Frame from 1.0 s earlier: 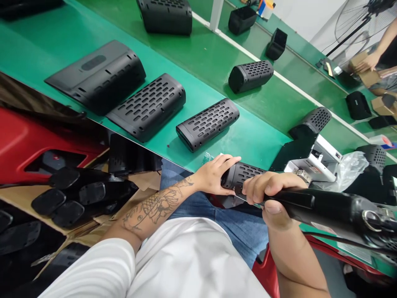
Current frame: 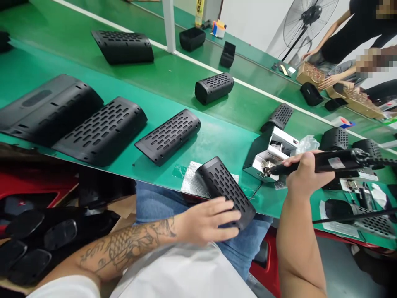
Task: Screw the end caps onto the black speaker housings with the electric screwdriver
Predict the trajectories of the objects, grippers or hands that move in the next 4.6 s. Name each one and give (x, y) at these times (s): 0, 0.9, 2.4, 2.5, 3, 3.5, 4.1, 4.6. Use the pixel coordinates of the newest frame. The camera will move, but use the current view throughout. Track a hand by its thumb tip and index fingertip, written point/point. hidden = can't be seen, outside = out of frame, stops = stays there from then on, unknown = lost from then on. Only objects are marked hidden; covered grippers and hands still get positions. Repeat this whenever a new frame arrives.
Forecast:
black electric screwdriver: (319, 163) (316, 201) (325, 188) (321, 202) (273, 191) (273, 193) (283, 189) (316, 165)
black perforated speaker housing: (226, 193) (223, 178) stops
left hand: (219, 228)/(234, 232) (225, 194)/(221, 165) (216, 192)/(227, 166) (217, 191)/(227, 166) (216, 191)/(227, 166) (217, 191)/(227, 166) (217, 191)/(226, 165) (219, 194)/(227, 171)
right hand: (304, 152)/(307, 156) (283, 192)/(285, 191) (316, 175)/(322, 174) (316, 198)/(320, 186) (242, 192)/(246, 188) (235, 195)/(239, 187) (251, 187)/(255, 183) (298, 156)/(302, 161)

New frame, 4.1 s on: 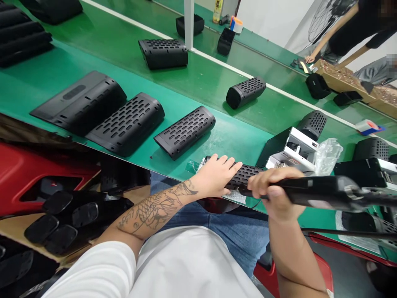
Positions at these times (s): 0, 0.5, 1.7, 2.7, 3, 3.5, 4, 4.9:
black electric screwdriver: (307, 191) (340, 171) (253, 191) (341, 195) (360, 196) (348, 195) (357, 204) (365, 182)
black perforated speaker housing: (237, 175) (238, 177) (227, 177) (258, 77) (239, 64) (241, 83) stops
black perforated speaker housing: (246, 92) (246, 92) (246, 92) (246, 92) (246, 92) (279, 87) (276, 96) (231, 179)
left hand: (228, 189)/(239, 164) (230, 191)/(239, 169) (217, 191)/(220, 164) (227, 95)/(208, 72) (230, 84)/(216, 61) (257, 111)/(251, 86) (255, 114)/(238, 94) (205, 195)/(205, 157)
right hand: (271, 187)/(274, 183) (319, 159)/(323, 164) (211, 196)/(218, 187) unknown

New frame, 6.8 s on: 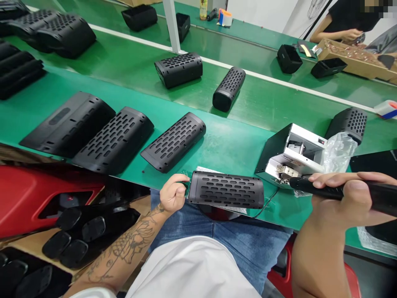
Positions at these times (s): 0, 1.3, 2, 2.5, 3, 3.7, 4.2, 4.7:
black electric screwdriver: (354, 192) (366, 190) (364, 183) (344, 263) (327, 247) (314, 240) (316, 243) (335, 235)
left hand: (181, 188)/(185, 191) (185, 183)/(186, 181) (200, 207)/(195, 173) (206, 203)/(199, 171) (207, 204)/(201, 170) (207, 208)/(201, 172) stops
right hand: (347, 185)/(366, 176) (362, 185)/(363, 177) (334, 165)/(339, 173) (345, 284)/(352, 266) (293, 233)/(306, 235) (293, 241)/(301, 237) (290, 242)/(303, 243) (315, 232)/(317, 222)

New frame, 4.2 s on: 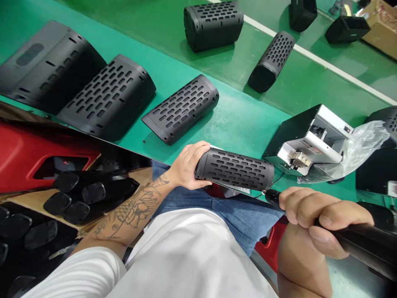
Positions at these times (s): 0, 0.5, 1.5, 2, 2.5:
black electric screwdriver: (341, 229) (370, 224) outside hidden hidden
black perforated speaker housing: (235, 170) (232, 170) (233, 155) (234, 164) (237, 169)
left hand: (211, 186)/(210, 148) (211, 186)/(209, 149) (214, 159)/(205, 129) (213, 180)/(209, 144) (214, 185)/(212, 150)
right hand: (310, 225)/(323, 227) (344, 219)/(346, 209) outside/(378, 153) unknown

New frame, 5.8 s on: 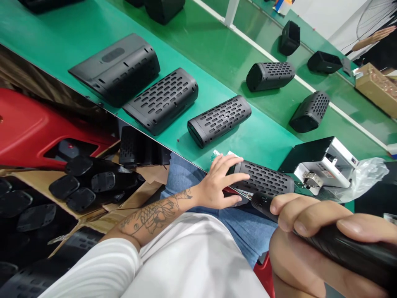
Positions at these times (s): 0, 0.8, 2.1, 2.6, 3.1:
black electric screwdriver: (335, 238) (310, 224) hidden (370, 227) outside
black perforated speaker housing: (262, 181) (256, 177) (332, 87) (326, 103) (326, 103)
black perforated speaker housing: (270, 76) (270, 76) (270, 76) (318, 65) (318, 121)
left hand: (238, 196)/(247, 178) (236, 192)/(244, 161) (296, 109)/(291, 88) (291, 92)/(277, 74) (255, 142)/(274, 93)
right hand: outside/(342, 233) (275, 242)/(270, 211) (351, 231)/(337, 218) (371, 226)/(349, 210) (391, 180)/(379, 186)

